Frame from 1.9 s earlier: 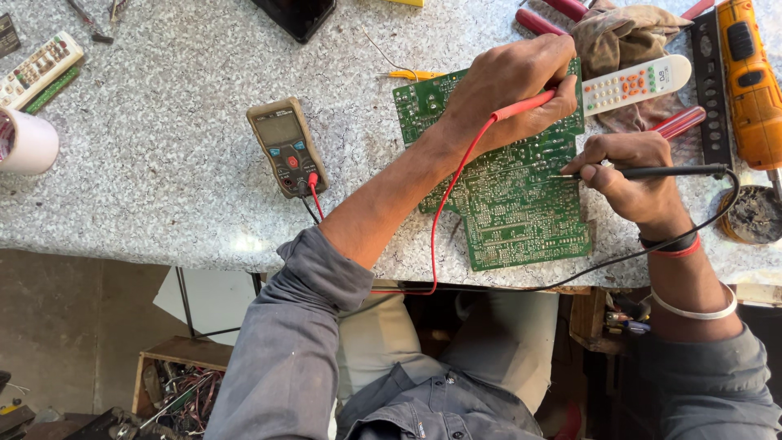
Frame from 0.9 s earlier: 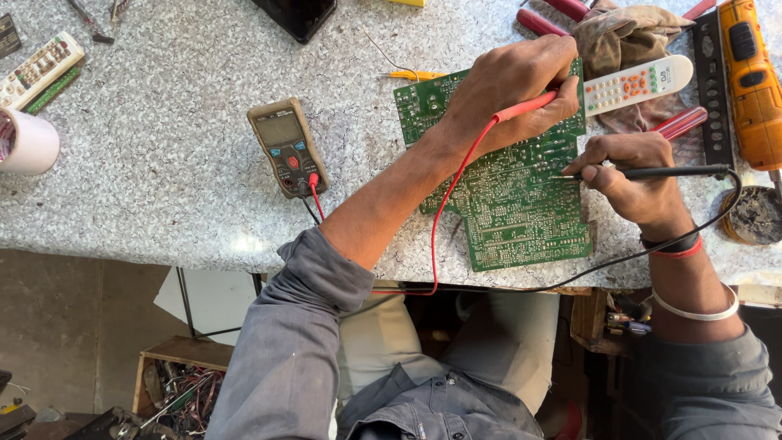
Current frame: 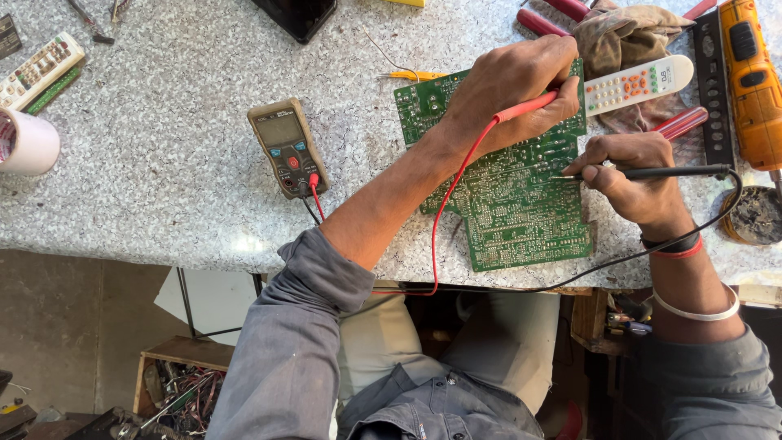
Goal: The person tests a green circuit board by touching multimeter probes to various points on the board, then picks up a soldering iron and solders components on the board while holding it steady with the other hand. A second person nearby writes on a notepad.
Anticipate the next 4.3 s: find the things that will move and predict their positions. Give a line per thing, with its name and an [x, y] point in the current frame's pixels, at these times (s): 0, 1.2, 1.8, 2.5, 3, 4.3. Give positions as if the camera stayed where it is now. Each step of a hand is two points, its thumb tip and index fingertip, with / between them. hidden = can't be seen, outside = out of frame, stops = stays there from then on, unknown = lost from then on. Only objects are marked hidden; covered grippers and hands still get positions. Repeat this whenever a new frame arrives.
black multimeter probe: [640, 172] [656, 162] [645, 173] [644, 170] [637, 123] [633, 147]
right hand: [583, 172]/[576, 170] [604, 153]/[588, 157] [596, 161]/[582, 164] [594, 160]/[582, 163] [583, 135]/[576, 146] [585, 145]/[571, 147]

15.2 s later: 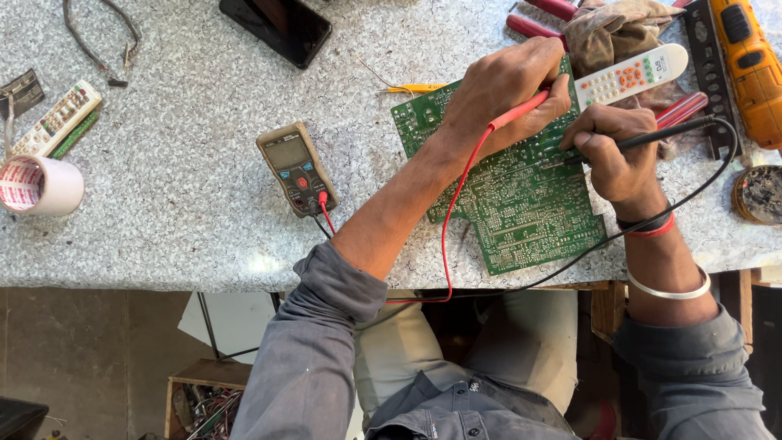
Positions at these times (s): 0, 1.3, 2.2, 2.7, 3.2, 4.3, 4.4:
red multimeter probe: [519, 111] [520, 111] [521, 110] [522, 110] [521, 111] [509, 77] [472, 87]
black multimeter probe: [631, 142] [631, 142] [632, 142] [632, 142] [632, 142] [685, 121] [675, 114]
left hand: [566, 78]/[544, 79] [566, 78]/[544, 78] [567, 78]/[543, 78] [567, 76]/[543, 79] [567, 78]/[544, 78] [572, 47]/[535, 44] [509, 43]/[481, 46]
right hand: [587, 140]/[573, 147] [588, 140]/[573, 147] [588, 139]/[573, 146] [587, 139]/[572, 146] [588, 139]/[572, 147] [648, 84]/[626, 95] [645, 73]/[632, 83]

